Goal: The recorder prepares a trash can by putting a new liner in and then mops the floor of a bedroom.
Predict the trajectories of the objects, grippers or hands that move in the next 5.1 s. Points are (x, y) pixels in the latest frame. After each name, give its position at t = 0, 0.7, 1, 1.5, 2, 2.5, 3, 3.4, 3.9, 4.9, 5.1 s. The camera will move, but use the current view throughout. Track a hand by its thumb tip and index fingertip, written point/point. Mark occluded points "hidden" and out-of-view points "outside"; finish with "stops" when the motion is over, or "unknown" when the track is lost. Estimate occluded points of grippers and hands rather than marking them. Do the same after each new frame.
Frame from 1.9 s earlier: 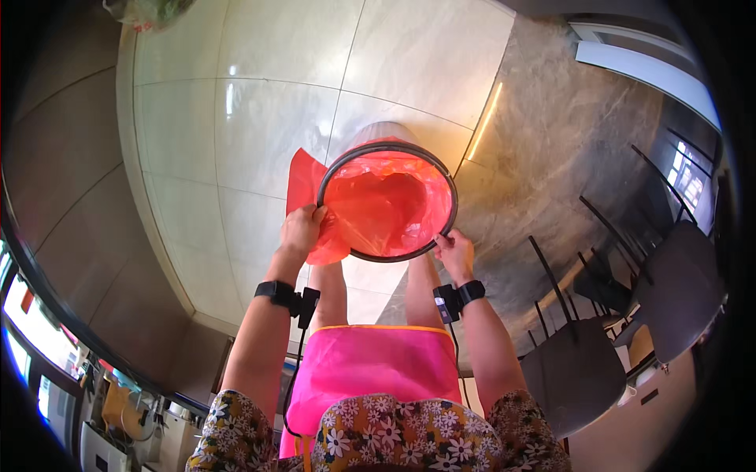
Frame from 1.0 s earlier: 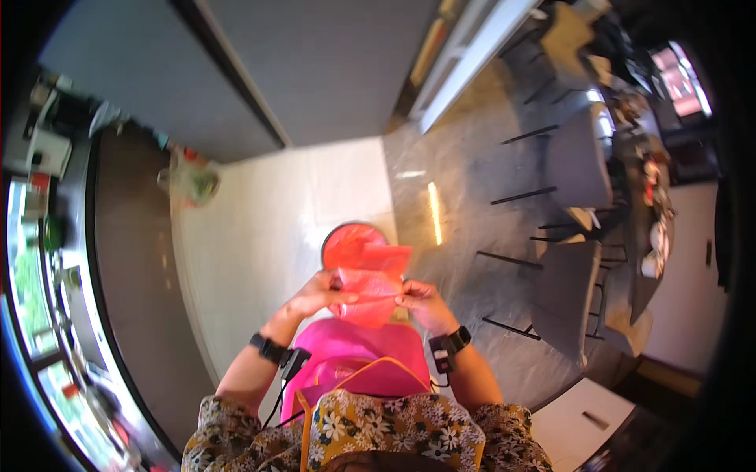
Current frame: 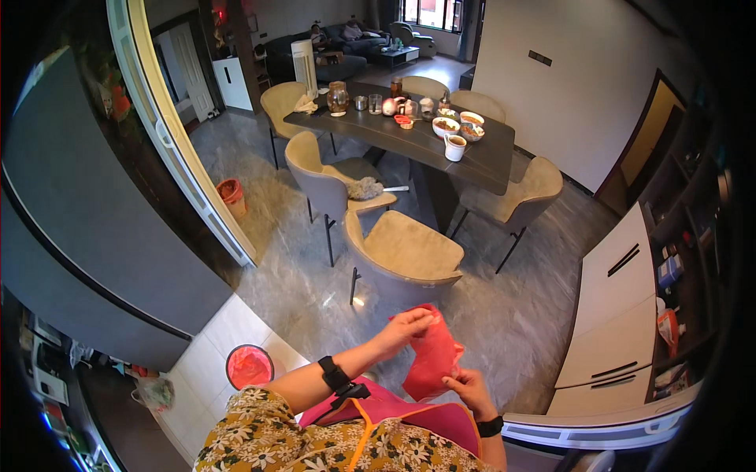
red plastic trash bag: (432, 356) (525, 277) (558, 267) (563, 228) (593, 199) (601, 185) (595, 180) (591, 165) (595, 154) (615, 156) (620, 157)
left hand: (431, 319)/(439, 319) (537, 273)/(534, 272) (566, 251)/(564, 260) (563, 219)/(563, 225) (588, 201)/(591, 201) (599, 186)/(596, 191) (594, 173)/(591, 178) (596, 159)/(595, 160) (594, 151)/(593, 152) (608, 150)/(609, 153) (613, 151)/(612, 150)
right hand: (442, 382)/(439, 381) (544, 288)/(536, 289) (567, 269)/(565, 271) (572, 226)/(571, 219) (599, 195)/(597, 192) (610, 185)/(606, 185) (601, 175)/(600, 176) (599, 169)/(598, 170) (600, 157)/(598, 157) (627, 162)/(626, 162) (629, 163)/(628, 163)

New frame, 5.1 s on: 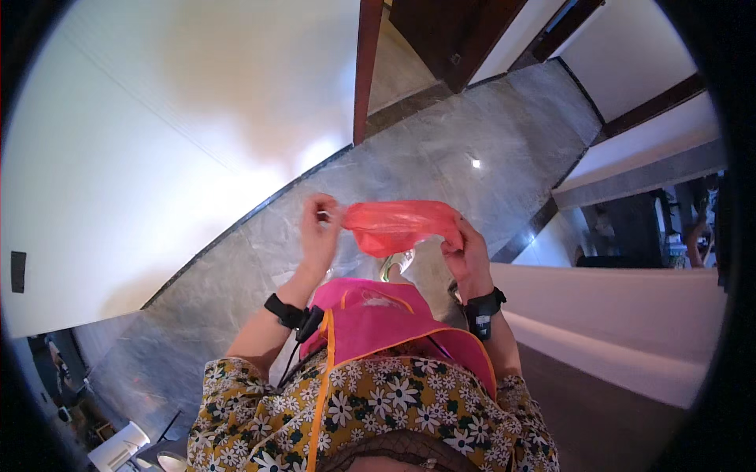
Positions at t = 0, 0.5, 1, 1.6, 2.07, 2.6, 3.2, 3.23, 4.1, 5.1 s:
red plastic trash bag: (399, 225) (453, 160) (499, 134) (485, 96) (475, 71) (465, 56) (460, 88) (460, 91) (439, 98) (469, 116)
left hand: (351, 216)/(343, 202) (435, 140)/(439, 146) (453, 132)/(452, 128) (413, 56)/(417, 60) (377, 42)/(389, 40) (372, 34)/(396, 42) (412, 57)/(424, 60) (411, 57)/(423, 61) (349, 91)/(350, 97) (430, 90)/(432, 91)
right hand: (459, 217)/(450, 211) (504, 132)/(501, 120) (541, 117)/(539, 118) (556, 93)/(550, 92) (559, 66)/(548, 61) (514, 82)/(507, 74) (502, 97)/(495, 90) (497, 98)/(489, 92) (514, 72)/(508, 70) (477, 92)/(480, 105)

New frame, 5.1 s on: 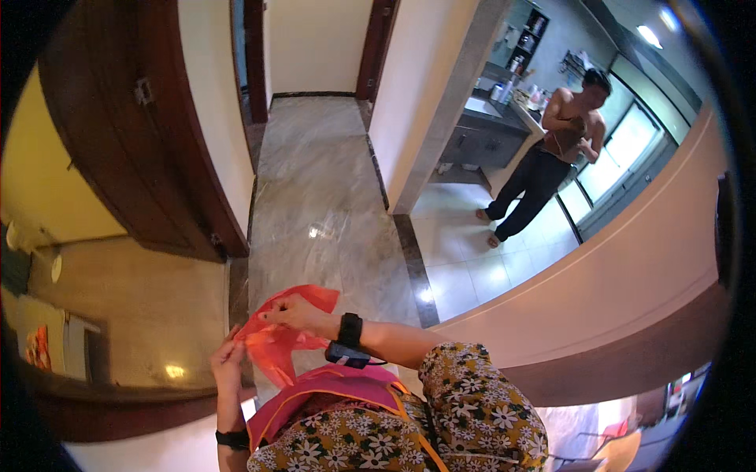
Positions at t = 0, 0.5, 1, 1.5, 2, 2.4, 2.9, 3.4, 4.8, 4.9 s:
red plastic trash bag: (281, 333) (240, 290) (167, 250) (132, 276) (89, 253) (68, 278) (49, 272) (21, 247) hidden hidden
left hand: (241, 346)/(243, 343) (219, 334)/(221, 332) (166, 275)/(156, 279) (128, 319)/(129, 317) (89, 268)/(84, 264) (63, 308)/(63, 307) (51, 314)/(51, 310) (13, 275)/(11, 275) unknown
right hand: (265, 316)/(277, 322) (263, 226)/(262, 229) (152, 249)/(152, 252) (121, 247)/(120, 243) (80, 233)/(80, 233) (74, 237)/(74, 238) (45, 242)/(46, 243) (34, 223)/(34, 223) unknown

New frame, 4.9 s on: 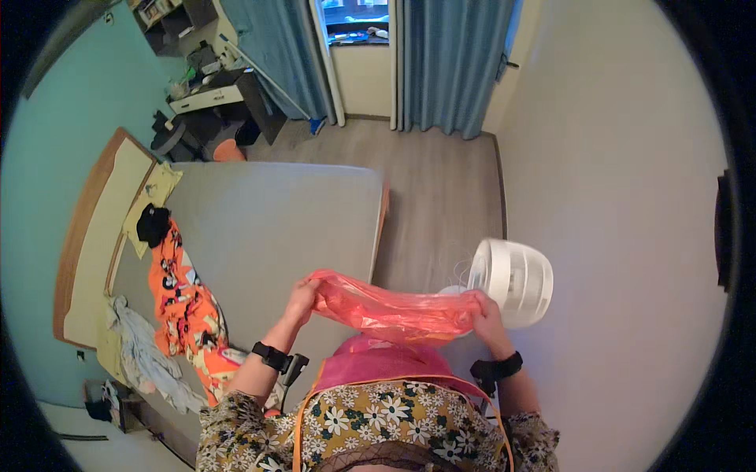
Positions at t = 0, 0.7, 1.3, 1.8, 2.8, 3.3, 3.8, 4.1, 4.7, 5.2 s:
red plastic trash bag: (393, 312) (431, 159) (426, 96) (366, 79) (240, 96) (205, 108) (203, 127) (209, 139) (228, 147) (218, 153)
left hand: (321, 282)/(330, 276) (449, 171)/(454, 170) (408, 98)/(412, 99) (334, 113)/(337, 115) (232, 128)/(231, 128) (211, 138)/(210, 141) (206, 142)/(207, 143) (215, 150)/(215, 152) (231, 155)/(234, 155) (212, 174)/(214, 173)
right hand: (470, 306)/(465, 299) (492, 250)/(493, 246) (487, 105)/(487, 108) (390, 61)/(390, 64) (250, 88)/(246, 90) (214, 100)/(210, 102) (215, 117)/(215, 119) (222, 132)/(222, 133) (243, 138)/(243, 139) (235, 143)/(238, 146)

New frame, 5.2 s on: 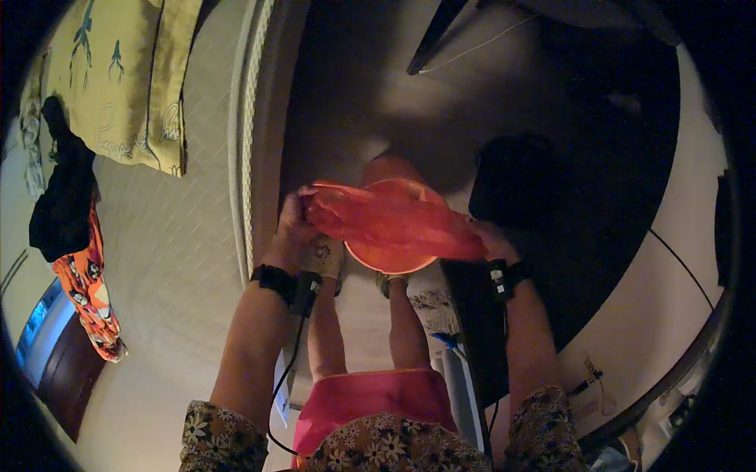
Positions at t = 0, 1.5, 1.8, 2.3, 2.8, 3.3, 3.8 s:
red plastic trash bag: (392, 223) (406, 226) (393, 218) (410, 223) (402, 226) stops
left hand: (315, 187)/(328, 185) (348, 247)/(355, 239) (334, 237)/(335, 235) (359, 207)/(358, 189) (339, 252)/(335, 243) (230, 347)/(233, 343) (332, 432)/(332, 431)
right hand: (465, 223)/(456, 223) (447, 245)/(445, 239) (458, 232)/(461, 226) (392, 224)/(394, 210) (414, 259)/(412, 253) (455, 346)/(456, 342) (469, 319)/(466, 310)

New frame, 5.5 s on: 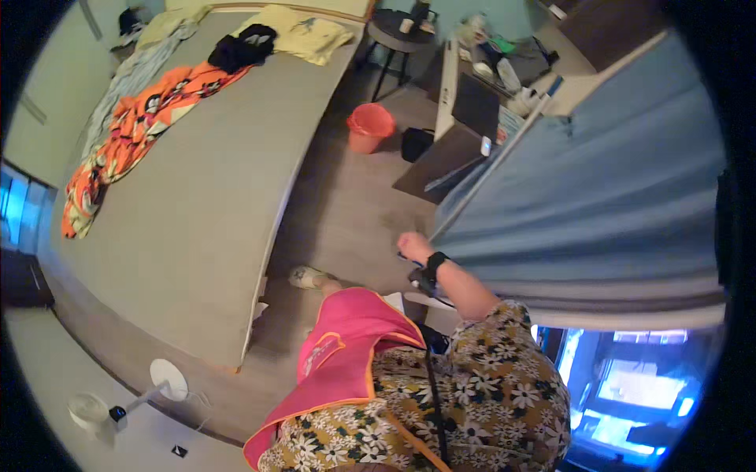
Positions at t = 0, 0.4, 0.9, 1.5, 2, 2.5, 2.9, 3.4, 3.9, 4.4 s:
mop with gray pole and blue ends: (484, 177) (484, 177) (484, 177) (485, 177) (460, 208) (377, 218) (314, 202) (311, 208) (314, 324) (333, 424)
left hand: (251, 438)/(253, 439) (219, 365)/(218, 363) (280, 359)/(278, 358) (314, 247)/(313, 243) (358, 186)/(352, 186) unknown
right hand: (390, 241)/(391, 243) (480, 231)/(479, 232) (506, 178)/(507, 178) (472, 187)/(477, 188) (439, 224)/(441, 221) (355, 235)/(371, 232) (306, 204)/(321, 199) (318, 211)/(315, 209) (326, 324)/(324, 324) (352, 441)/(347, 442)

